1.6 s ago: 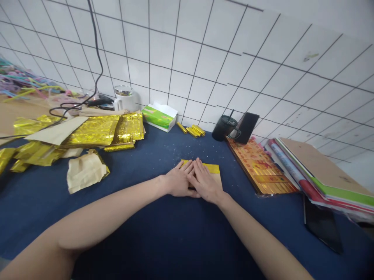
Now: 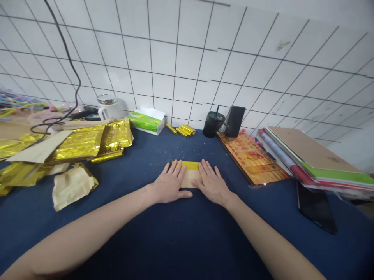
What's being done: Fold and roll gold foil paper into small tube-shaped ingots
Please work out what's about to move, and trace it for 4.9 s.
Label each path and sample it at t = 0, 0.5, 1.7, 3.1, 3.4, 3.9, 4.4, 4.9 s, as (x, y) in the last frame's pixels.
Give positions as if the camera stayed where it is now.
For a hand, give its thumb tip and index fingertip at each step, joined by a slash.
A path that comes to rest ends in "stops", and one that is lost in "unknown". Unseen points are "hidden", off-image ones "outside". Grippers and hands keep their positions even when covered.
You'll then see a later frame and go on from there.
left hand: (192, 194)/(186, 168) (189, 186)/(190, 167) (234, 208)/(222, 170) (198, 192)/(195, 166) (196, 193)/(189, 167) (212, 195)/(202, 165) (212, 193)/(205, 166) (192, 192)/(188, 166)
right hand: (195, 180)/(200, 164) (165, 177)/(171, 162) (199, 188)/(198, 169) (172, 174)/(178, 160) (196, 178)/(200, 163) (201, 179)/(203, 164) stops

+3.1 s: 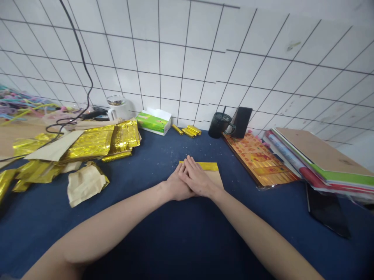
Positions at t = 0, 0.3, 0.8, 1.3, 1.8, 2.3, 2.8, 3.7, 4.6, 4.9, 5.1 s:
left hand: (205, 192)/(202, 167) (204, 193)/(196, 167) (221, 196)/(209, 166) (220, 194)/(212, 167) (200, 193)/(195, 167) (197, 192)/(198, 169) (200, 193)/(195, 167) (200, 196)/(198, 170) (191, 182)/(195, 175) (193, 180)/(194, 174) (191, 172)/(194, 172)
right hand: (180, 174)/(185, 160) (203, 179)/(207, 164) (208, 180)/(210, 165) (208, 180)/(210, 165) (208, 179)/(211, 164) (180, 178)/(185, 162) unknown

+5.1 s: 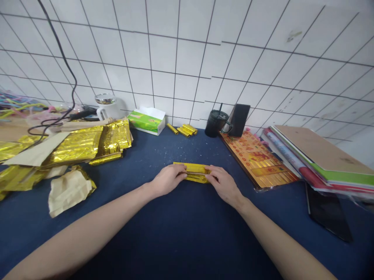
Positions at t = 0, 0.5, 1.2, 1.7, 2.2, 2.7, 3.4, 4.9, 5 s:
left hand: (185, 174)/(188, 174) (183, 174)/(186, 175) (184, 175)/(191, 173) (188, 181)/(189, 176) (187, 181)/(190, 175) (187, 180)/(190, 176) (195, 201)/(189, 173) (240, 215)/(224, 176) (232, 206)/(220, 173)
right hand: (207, 175)/(207, 182) (205, 173)/(208, 180) (205, 174)/(208, 179) (204, 174)/(204, 172) (205, 173)/(203, 174) (209, 179)/(204, 170) (211, 176)/(204, 170) (202, 193)/(199, 172) (201, 195)/(197, 174)

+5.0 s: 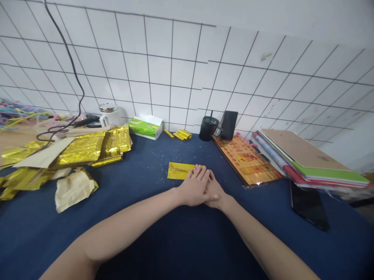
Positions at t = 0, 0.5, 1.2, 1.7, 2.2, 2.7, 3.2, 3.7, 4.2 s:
left hand: (220, 199)/(211, 172) (188, 198)/(184, 172) (184, 199)/(181, 172) (183, 198)/(180, 171) (183, 195)/(179, 170) (184, 194)/(178, 170) (182, 194)/(179, 169) (185, 193)/(178, 169) (212, 190)/(205, 168)
right hand: (195, 193)/(191, 174) (190, 188)/(193, 169) (189, 188)/(194, 169) unknown

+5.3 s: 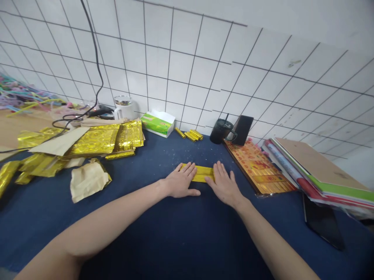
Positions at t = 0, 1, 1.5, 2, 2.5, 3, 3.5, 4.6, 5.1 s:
gold foil paper sheet: (200, 173) (201, 174) (202, 174) (200, 174) (200, 173) (200, 173) (201, 181) stops
left hand: (201, 194)/(198, 169) (202, 194)/(199, 168) (229, 211)/(224, 177) (198, 195)/(198, 171) (198, 196)/(197, 171) (197, 196)/(197, 172) (193, 218)/(195, 193) (194, 213)/(198, 192) (194, 201)/(199, 196)
right hand: (204, 177)/(212, 165) (201, 188)/(204, 170) unknown

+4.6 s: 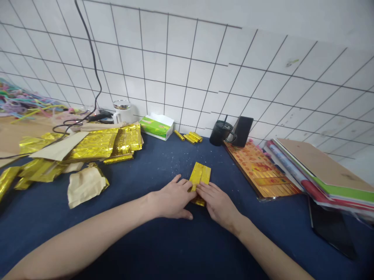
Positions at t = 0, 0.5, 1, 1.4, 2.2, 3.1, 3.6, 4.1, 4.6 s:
left hand: (192, 218)/(196, 196) (192, 206)/(198, 200) unknown
right hand: (209, 199)/(195, 190) (207, 198)/(197, 195) (207, 198)/(199, 196) (207, 196)/(203, 197) (208, 193)/(210, 200) (210, 195)/(208, 197) stops

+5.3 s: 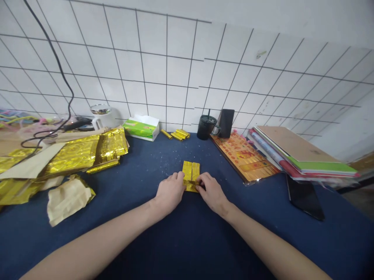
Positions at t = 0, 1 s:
left hand: (182, 186)/(182, 180) (178, 197)/(183, 186)
right hand: (200, 187)/(198, 185) (183, 212)/(181, 194)

